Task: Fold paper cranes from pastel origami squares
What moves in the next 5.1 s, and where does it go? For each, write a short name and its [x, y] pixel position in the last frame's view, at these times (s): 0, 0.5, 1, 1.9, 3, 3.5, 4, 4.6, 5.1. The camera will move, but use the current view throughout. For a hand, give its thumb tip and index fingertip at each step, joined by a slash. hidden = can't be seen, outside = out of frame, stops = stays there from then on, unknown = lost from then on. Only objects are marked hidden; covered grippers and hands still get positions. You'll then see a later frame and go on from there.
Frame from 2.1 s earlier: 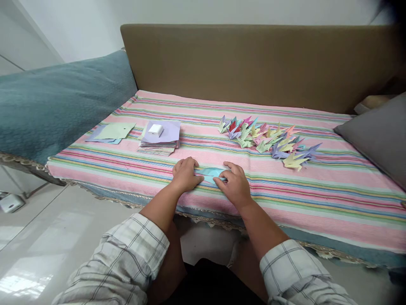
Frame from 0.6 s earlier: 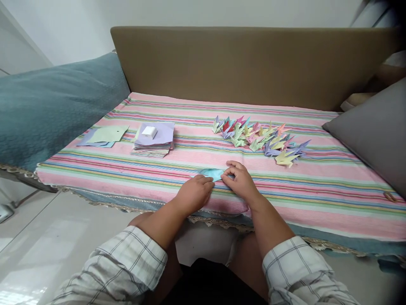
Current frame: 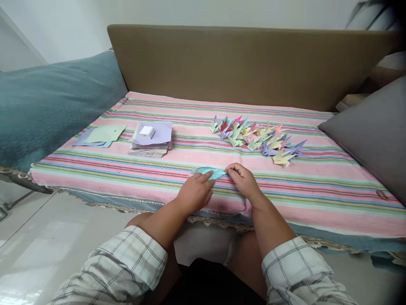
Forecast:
left hand: [211, 190]/[215, 182] [211, 192]/[216, 184] [211, 191]/[214, 181] [211, 192]/[214, 177] [212, 192]/[219, 180] [212, 192]/[218, 179] [208, 175]/[211, 168] [205, 170]/[207, 170] [208, 170]/[212, 166]
right hand: [228, 170]/[226, 171] [220, 178]/[220, 176] [219, 176]/[222, 180] [218, 176]/[221, 179] [224, 175]/[227, 178] [222, 174]/[229, 182] [219, 175]/[223, 178] stops

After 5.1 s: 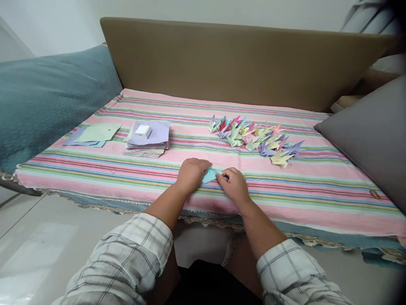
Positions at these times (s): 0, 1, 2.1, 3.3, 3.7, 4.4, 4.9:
left hand: [206, 171]/[211, 167] [211, 172]/[208, 172] [210, 179]/[213, 173] [207, 198]/[212, 176] [206, 198]/[212, 176] [206, 199]/[211, 174] [196, 199]/[199, 170]
right hand: [218, 174]/[220, 179] [219, 174]/[220, 178] [220, 174]/[218, 173] [224, 173]/[216, 172] [226, 175]/[217, 171] [213, 183]/[210, 163] [214, 182]/[211, 163]

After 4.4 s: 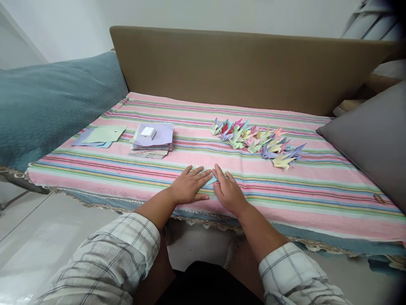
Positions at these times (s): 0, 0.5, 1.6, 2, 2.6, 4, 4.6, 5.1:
light blue origami paper: [212, 180] [206, 178] [206, 176] [209, 177] [211, 176] hidden [198, 178] [199, 177]
left hand: [209, 199]/[213, 175] [198, 199]/[202, 170] [198, 211]/[209, 185] [197, 210]/[208, 186] [198, 209]/[208, 186] [199, 195]/[207, 173] [190, 181]/[190, 163] [191, 179]/[191, 165]
right hand: [215, 184]/[213, 164] [216, 183]/[214, 164] [210, 198]/[206, 181] [216, 194]/[214, 181] [224, 184]/[230, 176] [200, 196]/[203, 173] [205, 182]/[203, 173] [204, 174]/[203, 173]

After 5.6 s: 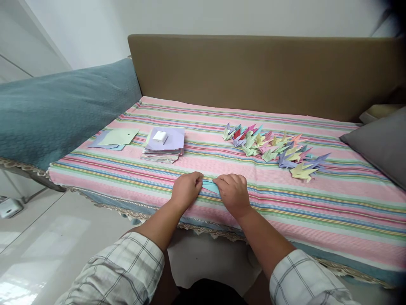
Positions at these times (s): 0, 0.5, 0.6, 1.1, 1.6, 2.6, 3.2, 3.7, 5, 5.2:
light blue origami paper: [209, 186] [210, 186] [211, 187] [212, 186] [212, 187] [218, 190] [226, 183] stops
left hand: [200, 182]/[203, 177] [201, 183]/[207, 183] [201, 184]/[207, 184] [201, 187]/[210, 184] [200, 186]/[209, 183] [216, 205]/[220, 183] [218, 206]/[222, 185] [218, 206]/[225, 188] [219, 206]/[226, 189] unknown
right hand: [218, 182]/[213, 181] [221, 185]/[213, 183] [221, 185]/[213, 183] [221, 186]/[213, 182] [222, 187]/[213, 181] [222, 188]/[216, 178] [232, 195]/[236, 177] [230, 184]/[233, 188] [234, 187]/[234, 186] [235, 187]/[235, 186]

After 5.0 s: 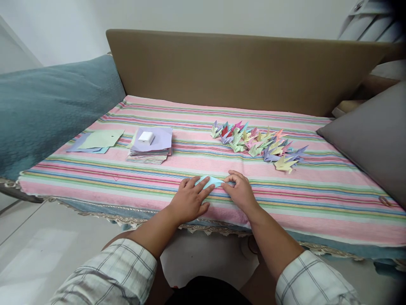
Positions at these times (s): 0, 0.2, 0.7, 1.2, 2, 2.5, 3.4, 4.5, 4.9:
right hand: [223, 184]/[223, 183] [224, 183]/[224, 183] [225, 183]/[220, 181] [219, 178]/[221, 184] [215, 177]/[216, 182] [215, 176]/[217, 182] [222, 174]/[223, 184] [221, 183]/[222, 184] [225, 183]/[225, 179]

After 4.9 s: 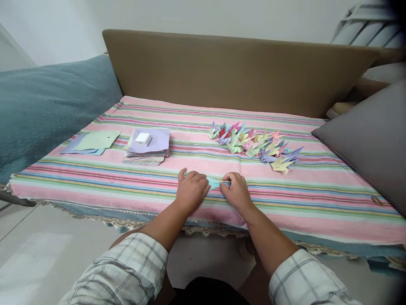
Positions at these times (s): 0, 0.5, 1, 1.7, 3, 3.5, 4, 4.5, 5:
light blue origami paper: [214, 182] [217, 182] [215, 181] hidden [207, 183] stops
left hand: [209, 184]/[209, 184] [211, 188]/[217, 181] [210, 188]/[217, 184] [211, 189]/[217, 184] [204, 208]/[208, 189] [205, 202]/[208, 190] [205, 194]/[205, 190] [203, 190]/[202, 190] [202, 189]/[201, 190]
right hand: [223, 184]/[223, 181] [225, 185]/[223, 182] [226, 185]/[216, 181] [221, 194]/[215, 179] [207, 210]/[206, 188] [214, 190]/[212, 190] [211, 192]/[211, 190] [210, 189]/[209, 189] [208, 191]/[207, 190]

